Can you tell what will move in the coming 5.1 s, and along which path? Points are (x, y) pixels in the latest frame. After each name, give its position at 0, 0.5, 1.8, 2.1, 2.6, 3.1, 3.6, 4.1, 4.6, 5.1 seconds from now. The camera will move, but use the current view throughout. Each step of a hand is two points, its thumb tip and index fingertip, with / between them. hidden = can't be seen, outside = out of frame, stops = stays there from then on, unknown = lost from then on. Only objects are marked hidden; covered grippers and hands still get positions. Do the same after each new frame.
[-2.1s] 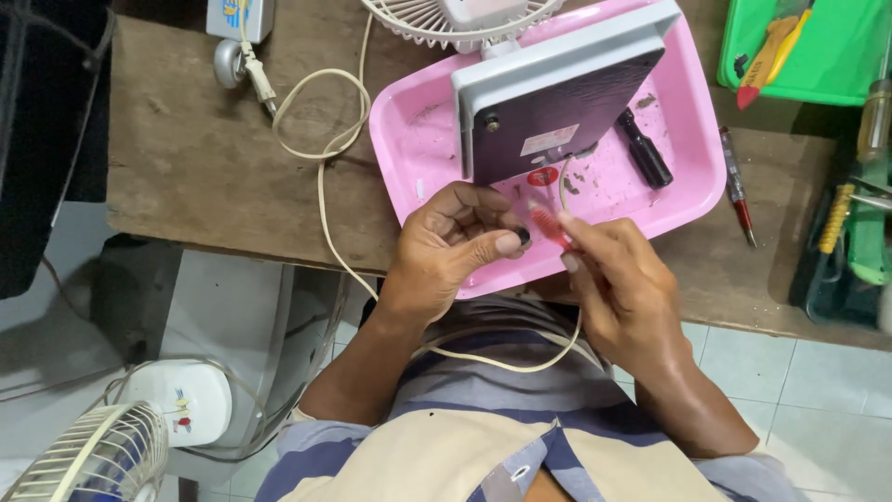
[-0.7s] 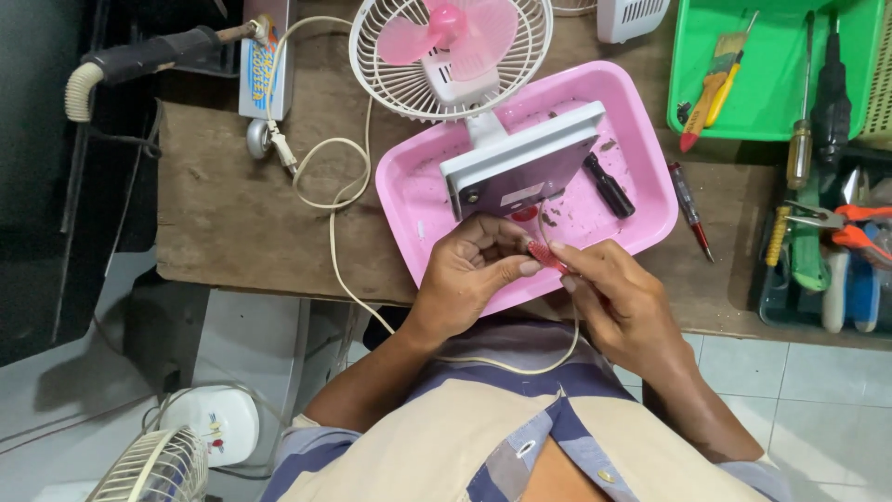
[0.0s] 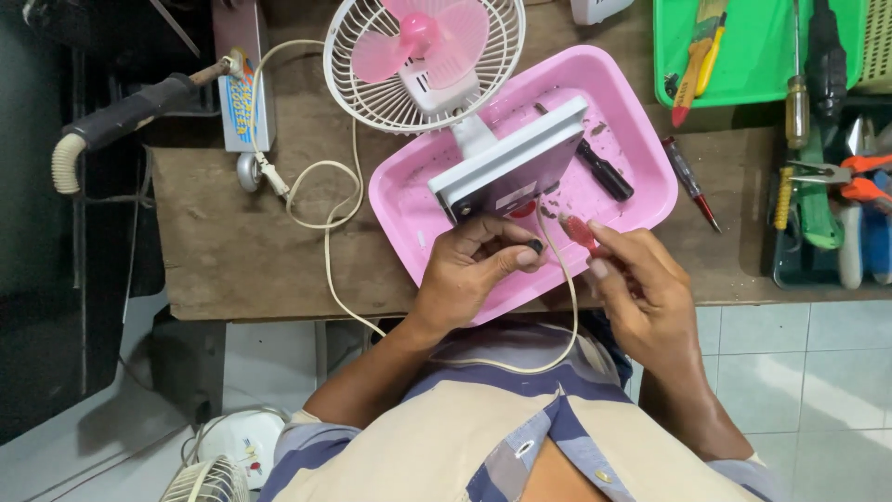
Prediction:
red toothbrush: (591, 245) (596, 247) (580, 256) (557, 284) (570, 261) (587, 261) (582, 274) (572, 258) (554, 275) (555, 263)
small black rubber foot: (535, 247) (544, 255) (528, 262) (530, 267) (526, 265) (543, 273) (540, 264) (537, 268) (533, 261) (530, 254)
left hand: (531, 253)/(528, 234) (536, 254)/(544, 241) (531, 276)/(516, 241) (535, 281)/(518, 245) (529, 278)/(512, 241) (546, 285)/(531, 256) (532, 275)/(529, 250) (529, 272)/(531, 247) (529, 270)/(531, 249) (523, 260)/(524, 240)
right hand: (598, 264)/(593, 228) (604, 259)/(595, 217) (593, 264)/(589, 229) (570, 288)/(566, 256) (584, 267)/(579, 237) (558, 279)/(543, 263) (546, 269)/(540, 249) (596, 259)/(562, 241) (566, 278)/(563, 268) (564, 265)/(563, 254)

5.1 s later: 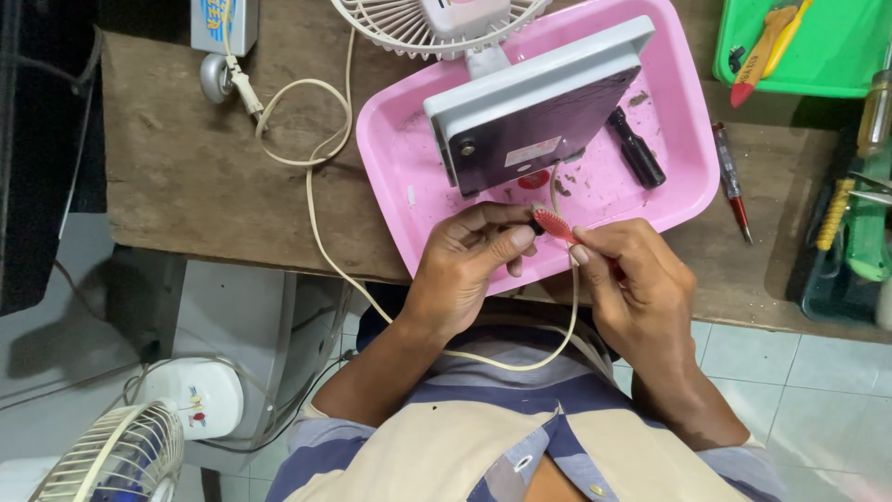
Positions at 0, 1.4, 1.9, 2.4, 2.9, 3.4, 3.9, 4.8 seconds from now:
red toothbrush: (569, 237) (566, 227) (560, 228) (799, 127) (825, 81) (809, 80) (783, 145) (783, 145)
small black rubber foot: (537, 227) (536, 223) (533, 222) (524, 230) (508, 223) (466, 219) (465, 240) (476, 244)
left hand: (527, 233)/(532, 210) (529, 228)/(530, 210) (525, 227)/(529, 211) (521, 238)/(526, 218) (497, 229)/(505, 205) (457, 226)/(472, 204) (473, 248)/(470, 235) (475, 252)/(479, 228)
right hand: (575, 245)/(576, 232) (578, 236)/(576, 222) (571, 237)/(570, 223) (797, 149)/(804, 133) (824, 116)/(827, 102) (809, 113)/(820, 103) (611, 188)/(618, 180) (516, 212)/(527, 219)

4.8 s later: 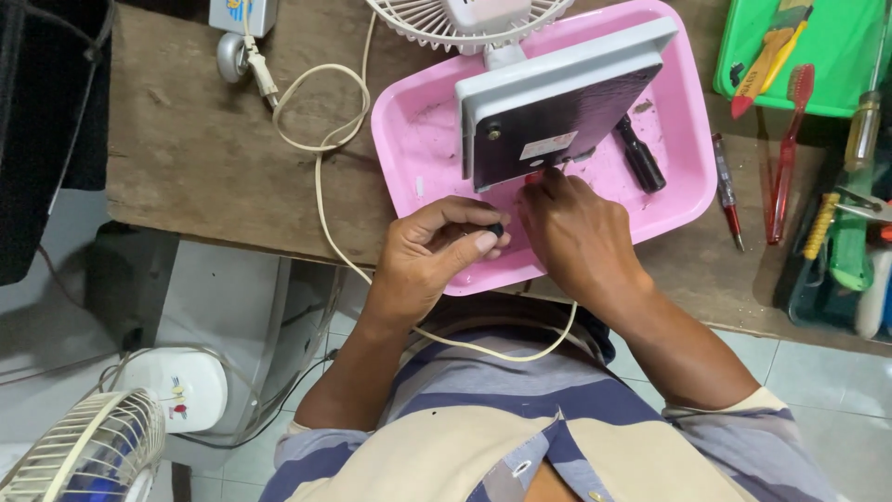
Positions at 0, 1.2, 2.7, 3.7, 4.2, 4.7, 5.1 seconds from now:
small black rubber foot: (495, 230) (617, 190) outside (785, 23) (779, 6) (787, 3) (773, 60)
small metal screw: hidden (692, 186) (787, 1) (783, 11) (781, 15) (770, 36) (762, 51)
left hand: (494, 238)/(498, 215) (618, 215)/(612, 178) outside (784, 33)/outside outside outside (652, 75)/outside
right hand: (528, 206)/(538, 213) (702, 201)/(720, 168) (763, 54)/(809, 29) (753, 51)/(818, 22) (758, 30)/(821, 16) (780, 10)/(819, 12) (779, 63)/(808, 57)

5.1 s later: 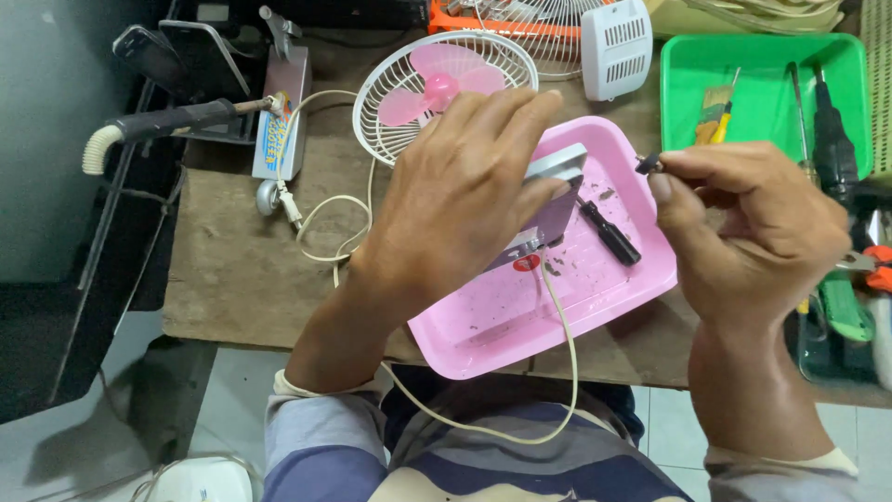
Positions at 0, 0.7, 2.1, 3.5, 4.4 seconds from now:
small black rubber foot: (649, 165) (579, 200) (561, 187) stops
small metal screw: (640, 159) (577, 200) hidden hidden hidden
left hand: (562, 184)/(555, 111) (562, 189)/(534, 182) stops
right hand: (654, 166)/(673, 160) (591, 204)/(598, 198) (573, 193)/(588, 192) (575, 190)/(591, 202) (573, 195)/(588, 195)

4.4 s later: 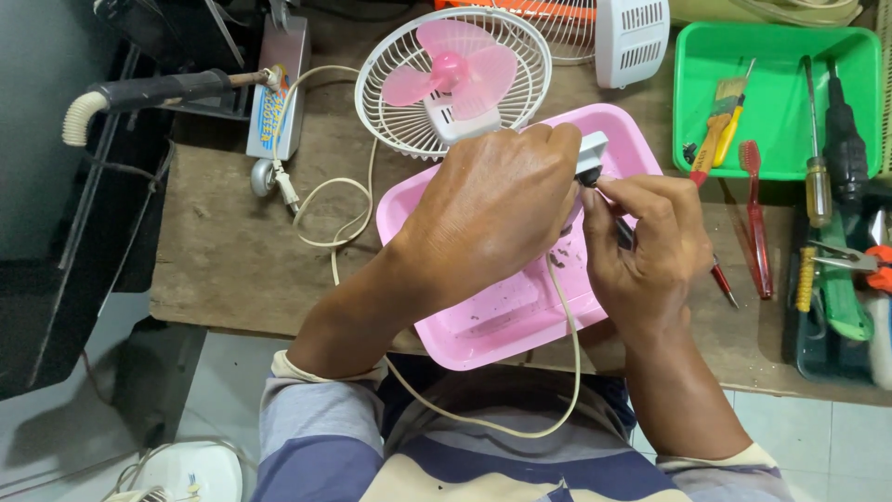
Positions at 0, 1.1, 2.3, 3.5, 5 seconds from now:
left hand: (567, 179)/(550, 176) (566, 177)/(546, 177) (566, 167)/(583, 157) (425, 181)/(418, 198) (342, 275)/(361, 268)
right hand: (590, 184)/(607, 185) (593, 181)/(606, 193) (621, 189)/(627, 192) (688, 206)/(682, 228) (764, 138)/(756, 157)

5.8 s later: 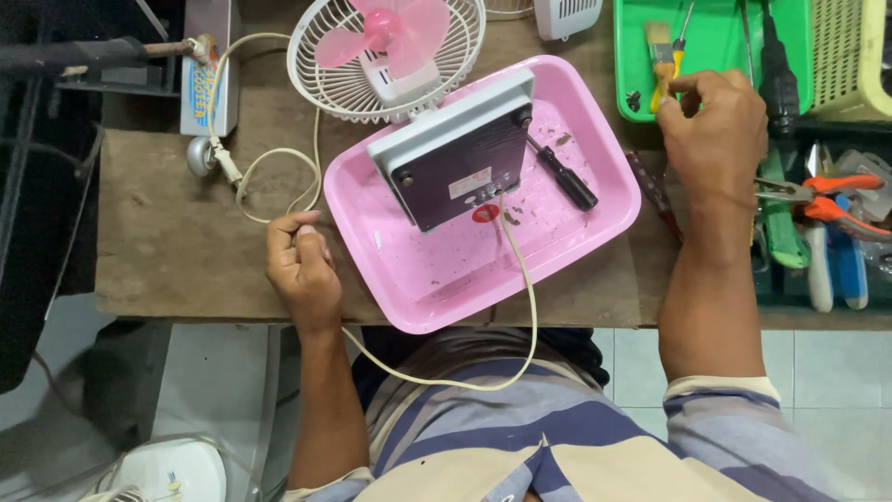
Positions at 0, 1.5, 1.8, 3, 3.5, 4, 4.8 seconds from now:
small black rubber foot: (633, 100) (552, 214) (508, 259) (481, 273) (488, 272) (486, 272) (485, 281)
wooden paintbrush with red tip: (663, 75) (676, 93) stops
yellow-handled tool: (676, 61) (660, 106) stops
left hand: (306, 231)/(317, 219) (481, 268)/(487, 240) (494, 266)/(501, 243) (468, 276)/(468, 240) (470, 279)/(478, 266) (466, 280)/(476, 276) (469, 286)/(478, 289)
right hand: (673, 102)/(676, 89) (556, 223)/(539, 210) (520, 260)/(500, 252) (486, 280)/(477, 263) (491, 278)/(485, 262) (490, 280)/(480, 263) (483, 284)/(483, 278)

